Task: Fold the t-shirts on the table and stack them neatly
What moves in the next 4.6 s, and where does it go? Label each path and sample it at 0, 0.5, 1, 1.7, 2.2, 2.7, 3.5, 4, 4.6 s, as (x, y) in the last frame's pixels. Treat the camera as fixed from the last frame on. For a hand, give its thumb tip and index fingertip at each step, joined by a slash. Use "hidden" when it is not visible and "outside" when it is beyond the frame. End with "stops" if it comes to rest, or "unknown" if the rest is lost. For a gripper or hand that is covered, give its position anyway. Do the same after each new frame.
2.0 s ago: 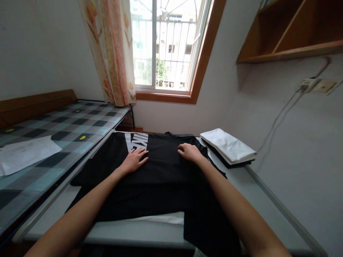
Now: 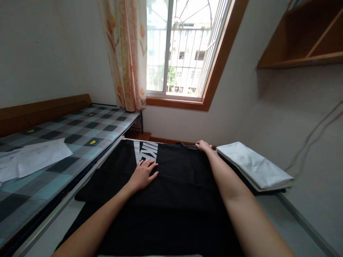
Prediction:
left hand: (158, 172)/(159, 165) (157, 172)/(158, 165) (158, 172)/(158, 165) (158, 173)/(158, 166) (158, 171)/(158, 166) (179, 153)/(177, 151) (180, 156)/(182, 151) (170, 158)/(178, 158) (172, 157)/(176, 158)

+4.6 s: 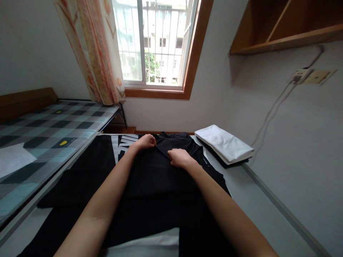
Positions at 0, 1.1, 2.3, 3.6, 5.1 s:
left hand: (152, 146)/(156, 147) (172, 150)/(172, 144) (171, 151)/(168, 143) (171, 148)/(167, 141) (106, 137)/(107, 135)
right hand: (173, 162)/(170, 159) (173, 147)/(176, 140) (173, 148)/(179, 142) (178, 145)/(184, 140) (179, 146)/(183, 142)

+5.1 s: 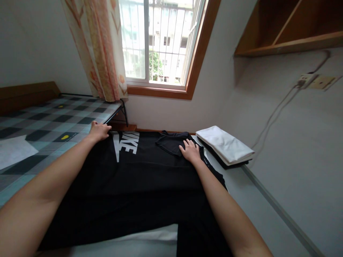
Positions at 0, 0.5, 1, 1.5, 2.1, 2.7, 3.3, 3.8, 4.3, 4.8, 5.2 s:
black Nike t-shirt: (141, 161) (139, 161) (139, 160) (137, 166) (139, 167) (141, 169) (142, 169) (142, 169) (140, 170) stops
left hand: (108, 133)/(109, 131) (92, 133)/(91, 132) (91, 133)/(90, 133) (71, 153)/(73, 153) (69, 170)/(71, 171) (76, 172)/(88, 167) (88, 169)/(95, 170) (77, 172)/(88, 169) (92, 173)/(108, 166) (164, 171)/(169, 170) (164, 169)/(168, 168)
right hand: (180, 145)/(184, 141) (181, 144)/(183, 140) (187, 138)/(185, 137) (197, 151)/(194, 150) (200, 153)/(198, 152) (202, 158)/(199, 156) (204, 160)/(200, 159) (203, 164)/(200, 163) stops

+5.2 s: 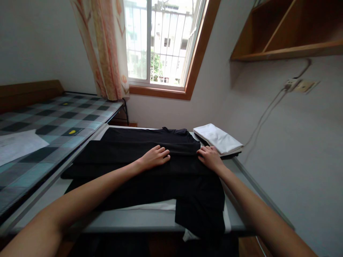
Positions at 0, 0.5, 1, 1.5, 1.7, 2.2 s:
left hand: (165, 157)/(168, 157) (162, 159)/(164, 159) (160, 157)/(160, 150) (154, 159)/(153, 148) (143, 154)/(141, 144) (126, 148)/(123, 140)
right hand: (199, 155)/(197, 154) (200, 156)/(197, 155) (180, 150)/(181, 145) (169, 154)/(171, 146) (179, 152)/(181, 146) (176, 146)/(181, 143)

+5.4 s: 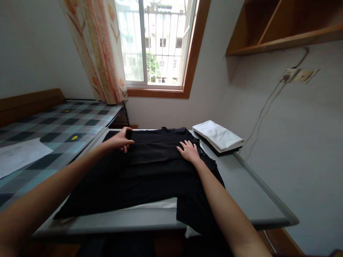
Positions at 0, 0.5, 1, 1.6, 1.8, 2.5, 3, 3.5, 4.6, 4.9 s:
left hand: (134, 142)/(132, 132) (146, 152)/(146, 150) (150, 152)/(148, 151) (149, 151)/(150, 150) (150, 150)/(149, 143) (141, 145)/(137, 140) (153, 155)/(153, 145) (147, 156)/(152, 147) (144, 156)/(150, 141) (154, 157)/(153, 145)

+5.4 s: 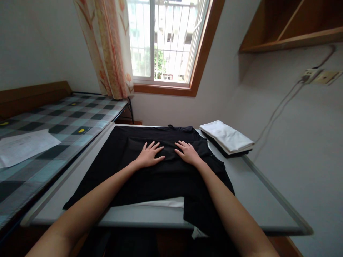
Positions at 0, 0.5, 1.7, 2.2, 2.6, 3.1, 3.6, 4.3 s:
left hand: (164, 156)/(164, 148) (158, 151)/(158, 144) unknown

